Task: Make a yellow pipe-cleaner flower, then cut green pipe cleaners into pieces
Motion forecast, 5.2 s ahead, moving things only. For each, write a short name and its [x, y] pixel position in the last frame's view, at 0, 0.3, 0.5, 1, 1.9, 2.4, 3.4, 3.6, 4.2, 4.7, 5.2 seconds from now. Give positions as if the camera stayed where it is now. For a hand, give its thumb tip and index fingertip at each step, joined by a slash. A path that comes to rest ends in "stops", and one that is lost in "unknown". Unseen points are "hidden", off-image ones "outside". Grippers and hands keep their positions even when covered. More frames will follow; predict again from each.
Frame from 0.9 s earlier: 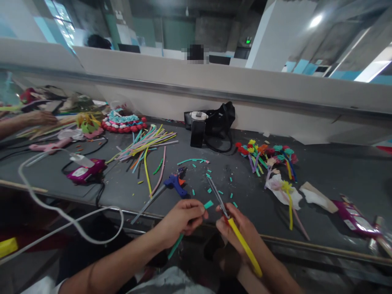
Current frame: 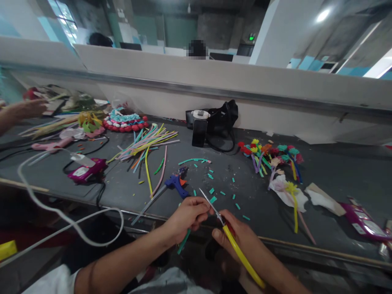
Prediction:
yellow and red scissors: [225, 229] [225, 221] [223, 209] [222, 198] [226, 207] [227, 221] [231, 235] [229, 233] [225, 214] [223, 196] [223, 194]
bunch of green pipe cleaners: [186, 237] [188, 230] [189, 223] [191, 217] [183, 251] [183, 257] [209, 202] [214, 204] [212, 193] [193, 215] [192, 217]
left hand: [214, 205]/[213, 214] [213, 203]/[213, 209] [211, 199]/[211, 203] [210, 193]/[208, 196] [218, 217]/[215, 228] [219, 225]/[215, 240] [208, 206]/[209, 213] [212, 209]/[213, 215] [210, 201]/[211, 206] [209, 191]/[205, 195] [209, 192]/[209, 196]
right hand: [214, 232]/[215, 223] [214, 224]/[216, 221] [213, 210]/[218, 216] [208, 199]/[217, 206] [212, 215]/[215, 204] [215, 220]/[214, 212] [221, 241]/[219, 231] [217, 237]/[216, 228] [214, 213]/[217, 220] [210, 191]/[216, 204] [212, 195]/[219, 200]

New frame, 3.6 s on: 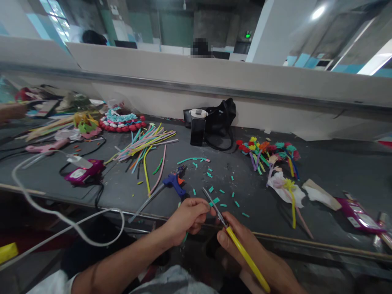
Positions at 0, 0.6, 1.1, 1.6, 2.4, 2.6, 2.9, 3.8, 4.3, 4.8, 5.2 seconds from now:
yellow and red scissors: [228, 230] [224, 212] [222, 194] [222, 192] [230, 213] [237, 210] [231, 212] [223, 233] [221, 218] [221, 209] [219, 197]
bunch of green pipe cleaners: [213, 203] [211, 191] [193, 214] [192, 216] [213, 221] [208, 223] [197, 233] [209, 203] [208, 196] [208, 191] hidden
left hand: [212, 207]/[213, 214] [209, 200]/[211, 205] [208, 190]/[204, 194] [208, 191]/[208, 195] [214, 223]/[214, 236] [204, 229]/[204, 237] [215, 221]/[214, 230] [208, 211]/[210, 216] [207, 204]/[209, 208] [207, 198]/[208, 203] [206, 191]/[204, 194]
right hand: [217, 235]/[216, 226] [214, 211]/[217, 219] [209, 190]/[216, 203] [211, 193]/[218, 198] [218, 211]/[219, 202] [224, 208]/[225, 198] [219, 209]/[219, 199] [212, 237]/[213, 227] [211, 223]/[213, 221] [210, 211]/[213, 216] [207, 195]/[216, 205]

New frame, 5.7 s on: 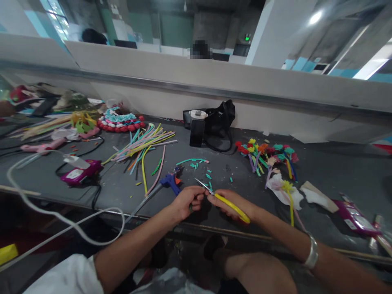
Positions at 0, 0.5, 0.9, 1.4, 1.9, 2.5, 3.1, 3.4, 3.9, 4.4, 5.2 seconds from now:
yellow and red scissors: [218, 197] [223, 214] [225, 226] [230, 219] [228, 218] [224, 237] [219, 222] [217, 211] [215, 203] [225, 211] [231, 231]
bunch of green pipe cleaners: hidden hidden hidden [210, 230] [209, 221] [210, 206] [207, 199] [208, 204] [210, 213] [211, 222] hidden
left hand: [207, 193]/[206, 195] [217, 220]/[213, 231] [219, 231]/[214, 242] [208, 239]/[210, 250] [211, 223]/[209, 232] [209, 213]/[210, 218] [205, 205]/[208, 209] [204, 201]/[206, 205] [203, 196]/[203, 199] [212, 220]/[211, 231] [216, 233]/[215, 248]
right hand: [206, 197]/[215, 203] [210, 218]/[211, 207] [217, 225]/[213, 214] [220, 218]/[217, 210] [217, 216]/[216, 207] [214, 240]/[213, 233] [208, 225]/[207, 220] [205, 212]/[211, 219] [203, 202]/[212, 212] [212, 217]/[213, 205] [216, 235]/[217, 219]

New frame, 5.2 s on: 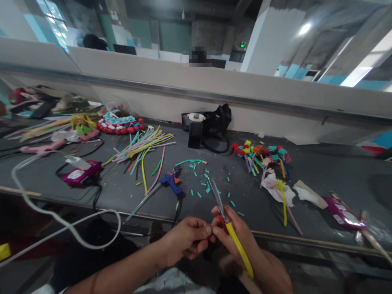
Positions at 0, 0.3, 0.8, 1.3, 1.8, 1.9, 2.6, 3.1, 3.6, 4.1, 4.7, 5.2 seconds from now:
yellow and red scissors: [228, 225] [227, 226] [228, 220] [227, 211] [223, 229] [220, 225] [218, 203] [218, 216] [229, 208] [229, 217] [235, 216] [226, 235]
bunch of green pipe cleaners: hidden hidden [205, 229] [209, 212] [209, 202] [208, 200] [198, 197] [203, 201] [209, 206] [210, 208] [211, 211] [212, 205]
left hand: [214, 226]/[213, 241] [215, 228]/[214, 243] [199, 233]/[197, 245] [209, 216]/[208, 222] [208, 207]/[209, 211] [209, 205]/[209, 210] [206, 193]/[206, 197] [208, 201]/[207, 205] [211, 206]/[211, 209] [212, 225]/[220, 212] [210, 217]/[208, 221] [208, 210]/[209, 214]
right hand: [214, 229]/[215, 214] [213, 229]/[212, 217] [216, 217]/[215, 208] [216, 211]/[216, 202] [213, 234]/[212, 226] [211, 229]/[209, 224] [207, 202]/[215, 212] [209, 214]/[213, 220] [216, 215]/[218, 208] [213, 217]/[215, 206] [220, 210]/[222, 203] [218, 243]/[217, 228]

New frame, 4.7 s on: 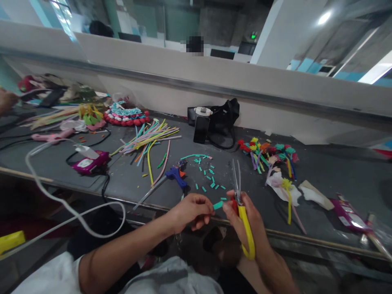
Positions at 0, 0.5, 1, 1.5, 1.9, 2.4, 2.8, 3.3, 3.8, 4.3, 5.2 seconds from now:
yellow and red scissors: [241, 211] [231, 228] [228, 211] [225, 198] [236, 214] [258, 202] [261, 197] [251, 198] [248, 197] [240, 194] [237, 194]
bunch of green pipe cleaners: [217, 205] [218, 199] [214, 195] hidden hidden hidden hidden hidden hidden hidden hidden
blue glue gun: [176, 173] [176, 173] [176, 173] [176, 173] [176, 173] [176, 173] [176, 173] [176, 173] [176, 173] [176, 173] [169, 169]
pile of cut green pipe-cleaner pieces: [211, 177] [211, 177] [211, 177] [211, 177] [211, 177] [214, 183] [219, 185] [220, 186] [220, 186] [213, 187] [213, 187]
left hand: [216, 210]/[214, 214] [215, 204]/[215, 207] [213, 198]/[213, 202] [210, 189]/[207, 192] [207, 189]/[206, 191] [210, 182]/[204, 169] [224, 178]/[213, 166] [230, 179]/[220, 172] [223, 190]/[220, 187] [164, 182]/[165, 178] [165, 176]/[163, 169]
right hand: [226, 204]/[228, 198] [224, 235]/[222, 222] unknown

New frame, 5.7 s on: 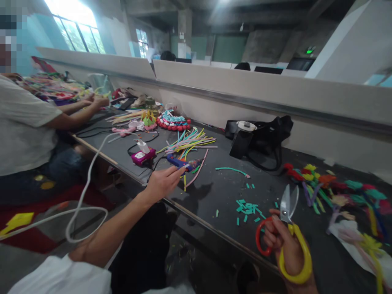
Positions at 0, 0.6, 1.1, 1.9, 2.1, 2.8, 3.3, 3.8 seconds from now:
yellow and red scissors: [287, 226] [295, 234] [301, 239] [304, 246] [288, 248] [270, 208] [266, 225] [257, 228]
blue glue gun: [181, 164] [194, 174] stops
left hand: [179, 177]/[185, 171] [188, 185]/[196, 179] [185, 190]/[192, 184] [244, 207]/[241, 206] [239, 206]/[240, 208] [251, 204]/[250, 205] [250, 193]/[247, 197] [249, 193]/[246, 194]
right hand: [274, 218]/[272, 213] [280, 225]/[277, 219] [287, 232]/[279, 223] [288, 233]/[292, 228] [274, 237]/[281, 228] [256, 200]/[260, 193] [258, 218]/[266, 209] [249, 222]/[256, 213]

